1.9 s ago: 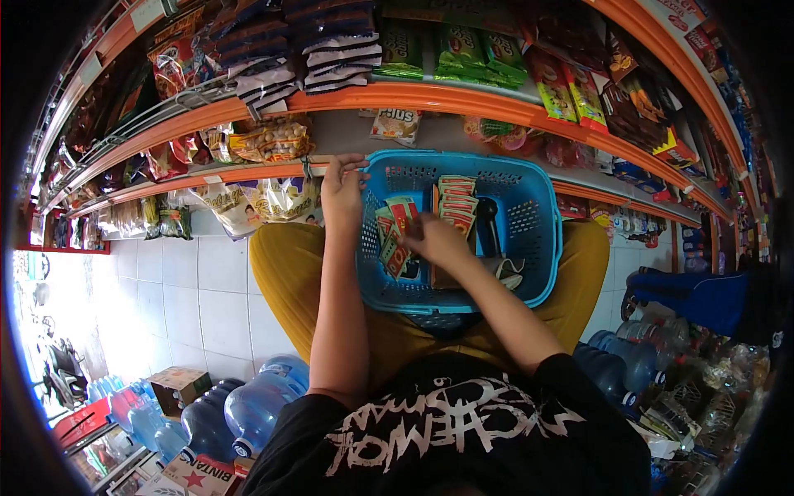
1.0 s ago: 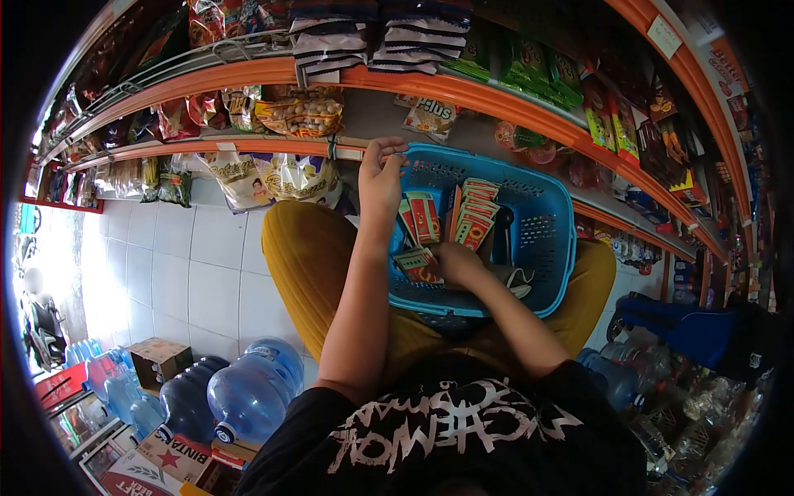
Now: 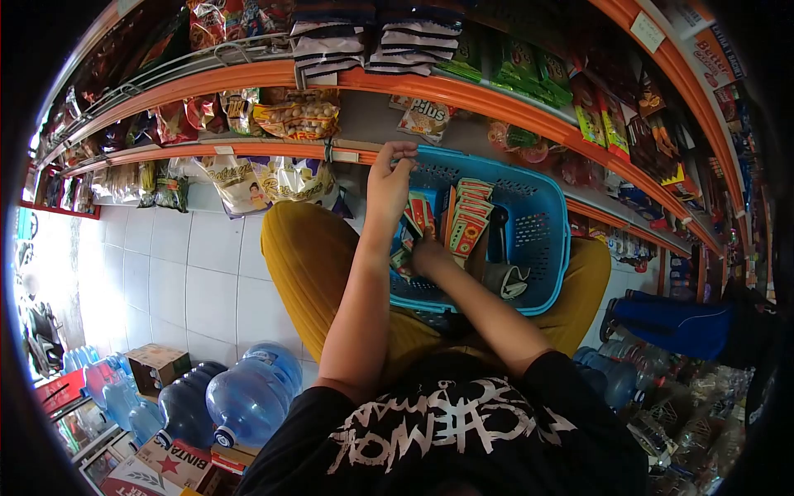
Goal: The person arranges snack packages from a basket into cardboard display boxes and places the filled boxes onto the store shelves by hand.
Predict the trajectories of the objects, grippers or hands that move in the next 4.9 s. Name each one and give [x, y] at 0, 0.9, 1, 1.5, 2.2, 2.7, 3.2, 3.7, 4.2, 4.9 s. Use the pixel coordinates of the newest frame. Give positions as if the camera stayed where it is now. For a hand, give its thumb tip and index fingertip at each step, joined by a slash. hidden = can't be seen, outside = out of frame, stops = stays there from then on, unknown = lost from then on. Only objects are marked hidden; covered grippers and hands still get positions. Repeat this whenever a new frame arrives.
stack of red and green sunflower seed packets: [414, 232] [518, 235] [516, 237] [507, 232] [474, 187] [481, 190] [478, 189] [468, 184] hidden hidden
grey cleaning cloth: [506, 280] [506, 280] [506, 280] [500, 280] [492, 280] [491, 280] [491, 279] [531, 239] [492, 217] [499, 228]
left hand: [409, 161]/[415, 146] [501, 224]/[504, 237] [501, 213]/[521, 230] [515, 252]/[516, 240] [497, 211]/[481, 182] [502, 220]/[482, 183] [499, 217]/[481, 183] [487, 208]/[470, 184] [482, 200]/[492, 196] [479, 208]/[500, 201]
right hand: [406, 263]/[421, 242] [542, 222]/[536, 208] [537, 223]/[529, 211] [520, 213]/[525, 192] [491, 268]/[509, 261] [490, 273]/[501, 264] [504, 295]/[488, 269] [558, 248]/[555, 229] [544, 237]/[560, 206] [577, 212]/[584, 195]

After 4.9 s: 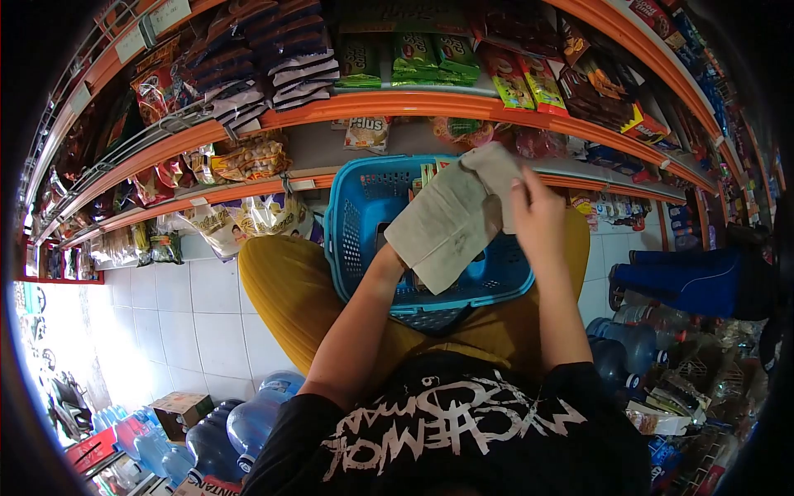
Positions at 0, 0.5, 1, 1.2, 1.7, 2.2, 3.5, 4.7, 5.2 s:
stack of red and green sunflower seed packets: hidden hidden [430, 194] [434, 190] [430, 200] hidden [412, 192] [388, 181] [396, 186]
grey cleaning cloth: [449, 219] [441, 232] [419, 236] [425, 248] [457, 209] [446, 208] [446, 212] [513, 199] [467, 257]
left hand: [423, 205]/[444, 193] [431, 207]/[446, 196] [431, 210]/[445, 207] [457, 234]/[450, 219] [438, 207]/[452, 206] [449, 221]/[441, 194] [413, 194]/[414, 185] [375, 179]/[376, 168] [384, 182]/[414, 170]
right hand: [515, 184]/[521, 164] [471, 216]/[484, 186] [420, 275]/[434, 254] [444, 250]/[458, 224] [461, 233]/[464, 214] [462, 226]/[437, 192] [456, 225]/[454, 196] [501, 218]/[513, 193] [475, 251]/[471, 241]

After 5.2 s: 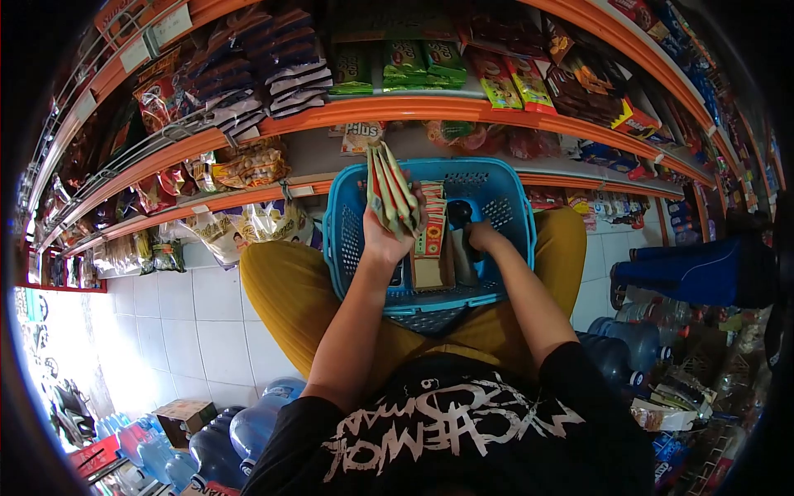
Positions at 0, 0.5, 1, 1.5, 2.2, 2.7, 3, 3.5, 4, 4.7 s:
stack of red and green sunflower seed packets: [391, 188] [370, 188] [373, 188] [368, 186] [414, 199] [444, 219] [451, 220] [442, 237] [436, 241] [437, 258]
black handheld barcode scanner: [460, 217] [465, 215] [444, 232] [419, 247] [476, 223] hidden hidden hidden [475, 234] [475, 234]
left hand: [379, 185]/[407, 172] [365, 186]/[393, 171] [362, 181]/[385, 167] [352, 188]/[375, 172] [398, 188]/[423, 188] [447, 219]/[429, 197] [459, 242]/[440, 215] [446, 268]/[438, 234] [421, 268]/[410, 234] [422, 255]/[417, 219]
right hand: [472, 252]/[468, 243] [467, 235]/[472, 225] [441, 269]/[439, 256] [425, 283]/[427, 256] [476, 241]/[487, 220] [457, 206]/[458, 190] [460, 206]/[456, 193] [449, 228]/[453, 212] [447, 233]/[449, 219] [449, 239]/[443, 222]

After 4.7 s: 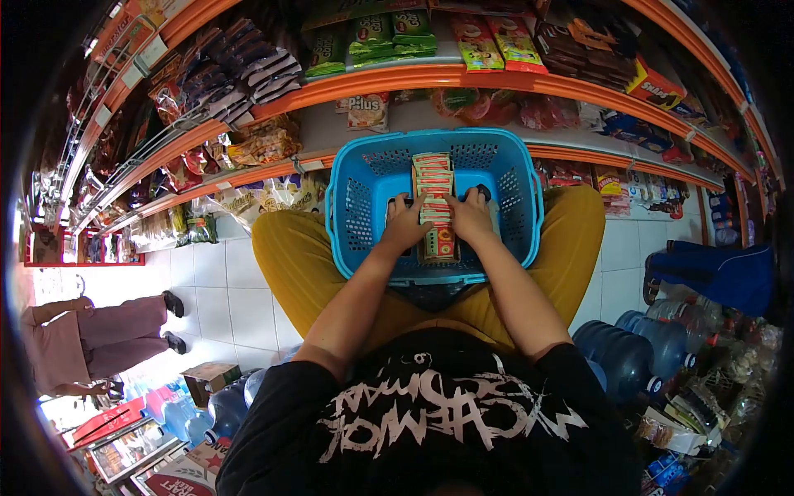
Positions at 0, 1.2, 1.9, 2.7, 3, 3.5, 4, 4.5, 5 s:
stack of red and green sunflower seed packets: [438, 231] [415, 224] [611, 139] hidden hidden hidden hidden hidden hidden
orange Better Caramel display box: [435, 217] [413, 214] [517, 34] hidden hidden hidden hidden hidden hidden
left hand: [428, 227]/[423, 191] [392, 221]/[394, 229] [464, 388]/[305, 45] unknown
right hand: [456, 213]/[450, 195] [447, 290]/[457, 233] [563, 285]/[679, 229] unknown

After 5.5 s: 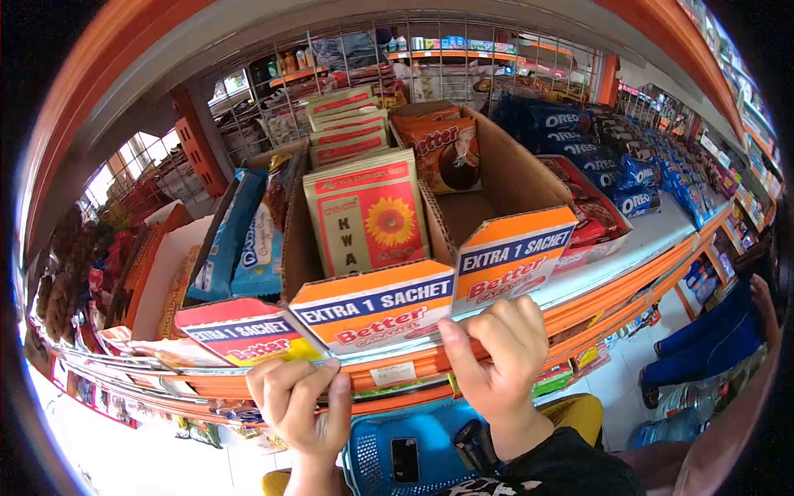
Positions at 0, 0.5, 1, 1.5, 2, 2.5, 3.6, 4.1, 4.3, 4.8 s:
red and yellow Better display box: [246, 298] [246, 298] [246, 298] [246, 298] [246, 298] [248, 357] outside [464, 460] [446, 456] [449, 472]
bunch of green snack packets: hidden hidden hidden hidden hidden hidden outside [398, 492] [402, 484] [411, 469]
bunch of blue snack packets: [244, 233] [244, 233] [244, 233] [244, 233] [244, 233] [210, 273] outside [439, 469] [427, 480] outside
left hand: [343, 373]/[333, 369] [335, 376]/[326, 372] [339, 376]/[328, 371] [338, 388]/[318, 380] [219, 367]/[173, 331] [207, 397]/[161, 356] outside [453, 481]/[422, 450] [417, 464]/[436, 448] [393, 467]/[417, 458]
right hand: [438, 326]/[469, 343] [466, 327]/[501, 314] [514, 276]/[524, 248] [426, 282]/[395, 264] [547, 438]/[576, 389] [543, 442]/[541, 418] outside [474, 464]/[459, 456] [450, 483]/[473, 439] [470, 490]/[474, 449]

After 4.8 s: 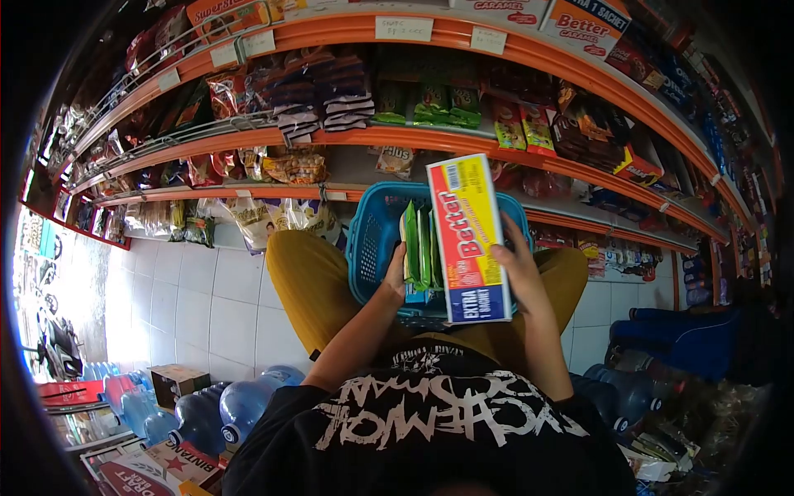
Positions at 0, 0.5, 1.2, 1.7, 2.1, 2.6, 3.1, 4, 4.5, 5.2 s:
black handheld barcode scanner: [481, 255] [481, 255] [481, 255] [481, 255] [481, 255] [481, 255] [473, 263] [509, 247] [512, 263] [515, 256]
red and yellow Better display box: [469, 239] [482, 255] [447, 245] [444, 259] stops
bunch of green snack packets: [421, 247] [426, 248] [383, 234] [387, 233] [394, 237] [398, 252] [403, 268] [403, 268] [396, 260] [404, 262]
left hand: [404, 238]/[430, 236] [399, 240]/[427, 242] [355, 235]/[374, 227] [371, 237]/[386, 231] [388, 238]/[389, 232] [409, 261]/[374, 231] [398, 272]/[372, 240] [415, 271]/[386, 243] [409, 267]/[388, 260] [407, 270]/[379, 255]
right hand: [495, 247]/[501, 218] [511, 253]/[500, 237] [460, 245]/[462, 236] [452, 267]/[453, 263] [450, 273]/[455, 272] [479, 259]/[487, 260] [458, 276]/[474, 265] [491, 249]/[487, 233] [487, 257]/[488, 245] [485, 251]/[490, 239]

